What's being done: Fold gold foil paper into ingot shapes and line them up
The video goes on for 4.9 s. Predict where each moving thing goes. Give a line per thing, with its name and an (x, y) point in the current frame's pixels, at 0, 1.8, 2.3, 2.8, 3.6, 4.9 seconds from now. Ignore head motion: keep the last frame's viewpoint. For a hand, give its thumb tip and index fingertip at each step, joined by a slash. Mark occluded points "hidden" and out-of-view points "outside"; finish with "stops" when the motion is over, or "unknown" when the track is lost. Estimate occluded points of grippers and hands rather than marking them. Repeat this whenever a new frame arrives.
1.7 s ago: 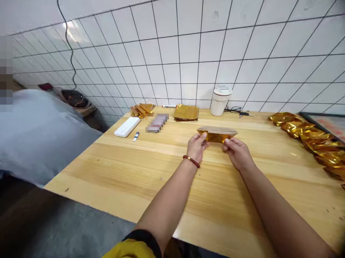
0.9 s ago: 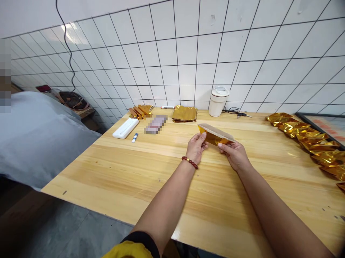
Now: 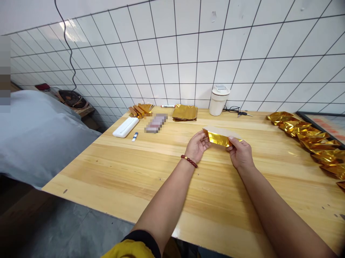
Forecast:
folded gold foil paper: (218, 139) (207, 129) (205, 130) (205, 129) (209, 137) (212, 138)
left hand: (208, 135)/(207, 131) (212, 134)/(208, 140) (211, 133)/(208, 139) (213, 134)/(209, 140) (201, 129)/(202, 130) (204, 132)/(202, 133)

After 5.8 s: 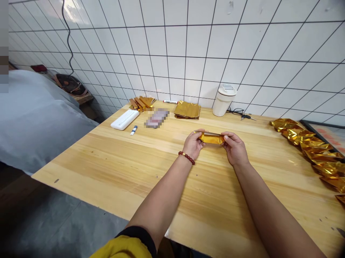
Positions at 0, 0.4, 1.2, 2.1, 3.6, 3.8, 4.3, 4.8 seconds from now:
left hand: (203, 133)/(203, 131) (201, 132)/(199, 130) (200, 128)/(197, 131) (207, 131)/(207, 135) (214, 134)/(210, 135) (212, 133)/(209, 134) (208, 131)/(202, 129) (204, 134)/(201, 129)

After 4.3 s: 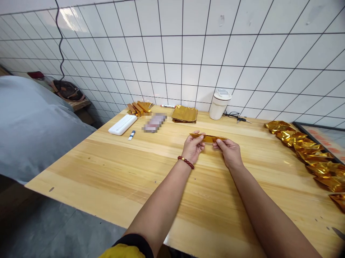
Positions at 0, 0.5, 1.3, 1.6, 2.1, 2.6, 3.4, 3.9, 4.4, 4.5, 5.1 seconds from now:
left hand: (205, 135)/(199, 133) (201, 137)/(198, 132) (213, 138)/(210, 136) (208, 135)/(206, 139) (206, 134)/(204, 138) (207, 133)/(204, 138) (206, 133)/(203, 138) (212, 137)/(208, 139) (210, 136)/(207, 139) (211, 136)/(207, 139) (208, 134)/(205, 141)
right hand: (216, 140)/(216, 141) (214, 141)/(214, 138) (220, 137)/(218, 137) (223, 135)/(221, 135) (216, 141)/(218, 135) (218, 138)/(218, 139) (220, 137)/(217, 138) (218, 138)/(217, 138) (214, 142)/(216, 140) (215, 142)/(216, 140) (218, 140)/(219, 140)

